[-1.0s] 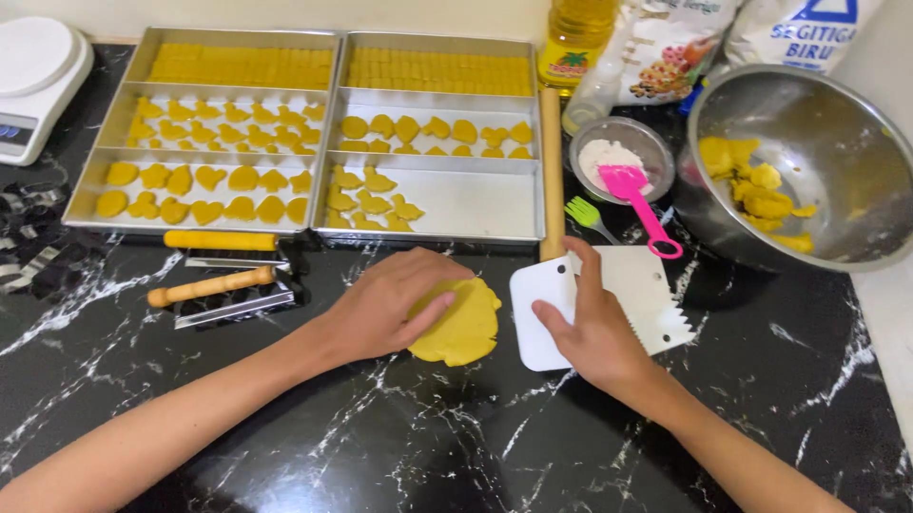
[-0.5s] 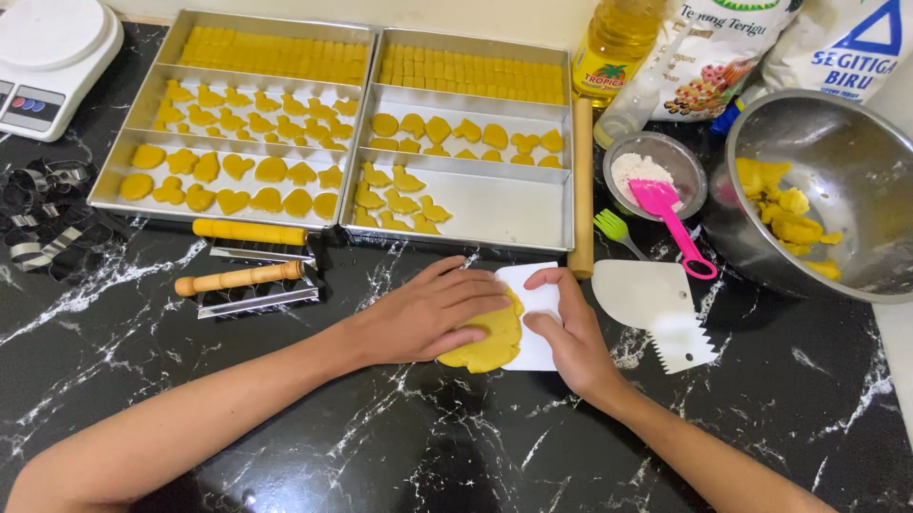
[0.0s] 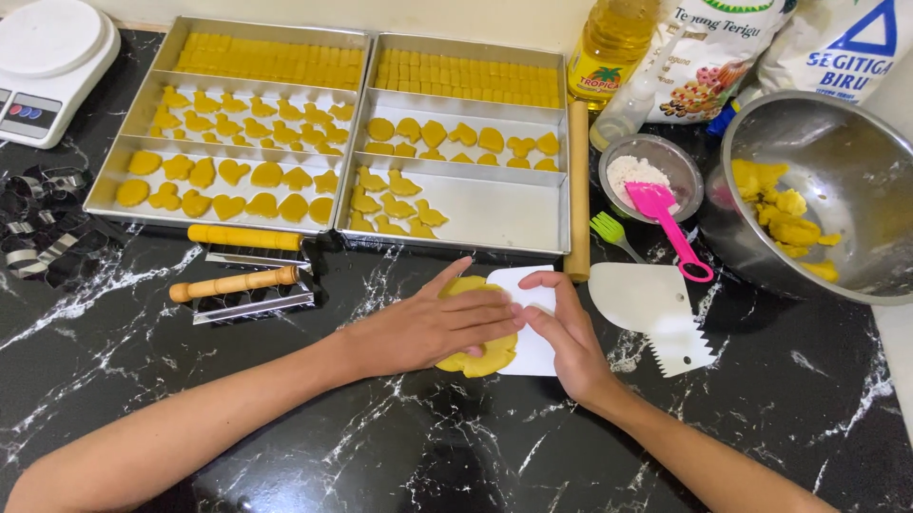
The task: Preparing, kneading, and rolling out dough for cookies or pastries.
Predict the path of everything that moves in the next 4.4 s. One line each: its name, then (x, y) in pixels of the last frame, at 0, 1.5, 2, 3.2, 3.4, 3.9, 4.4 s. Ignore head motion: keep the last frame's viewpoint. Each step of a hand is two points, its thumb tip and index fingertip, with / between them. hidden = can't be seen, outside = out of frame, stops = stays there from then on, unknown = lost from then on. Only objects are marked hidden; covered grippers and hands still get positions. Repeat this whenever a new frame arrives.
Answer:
flattened yellow dough piece: (475, 328) (464, 339) (458, 317) (481, 332) (478, 330) (477, 334) (481, 338)
white rounded plastic dough scraper: (519, 322) (520, 319) (537, 325) (635, 319) stops
left hand: (479, 355)/(525, 324) (473, 350)/(482, 314) (461, 312)/(462, 282) (486, 308)/(481, 304) (481, 300)/(467, 295) (469, 296)/(458, 289) (474, 300)/(469, 290)
right hand: (533, 308)/(525, 289) (524, 322)/(524, 285) (541, 329)/(547, 286) (499, 322)/(499, 313) (495, 311)/(518, 313) (498, 310)/(509, 296) (499, 307)/(499, 283)

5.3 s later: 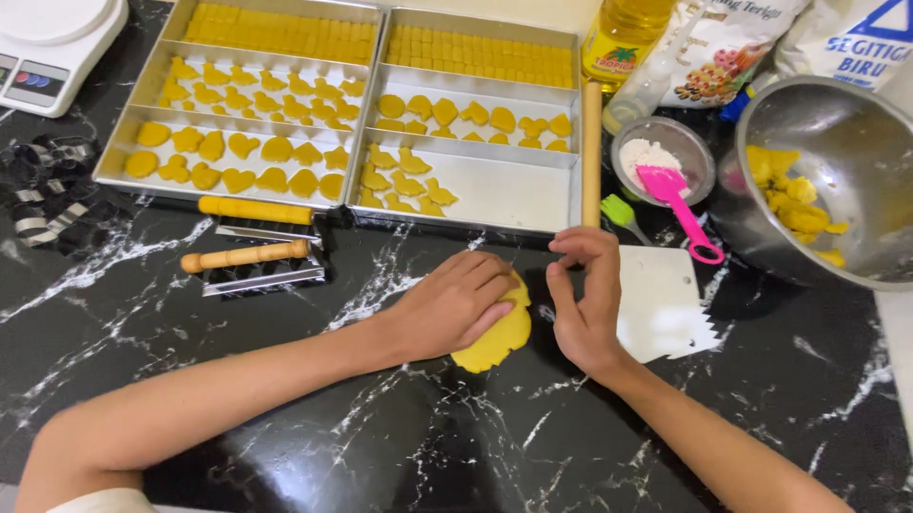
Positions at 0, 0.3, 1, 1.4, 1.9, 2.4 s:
flattened yellow dough piece: (489, 321) (487, 326) (475, 322) (464, 323) (474, 322) (480, 326)
left hand: (508, 309)/(511, 286) (560, 290)/(570, 276) (441, 358)/(469, 304) (418, 370)/(429, 326) (438, 369)/(463, 314) (456, 373)/(458, 326)
right hand: (555, 264)/(561, 247) (588, 248)/(605, 230) (495, 246)/(495, 226) (455, 281)/(443, 227) (501, 359)/(469, 304) (515, 350)/(492, 314)

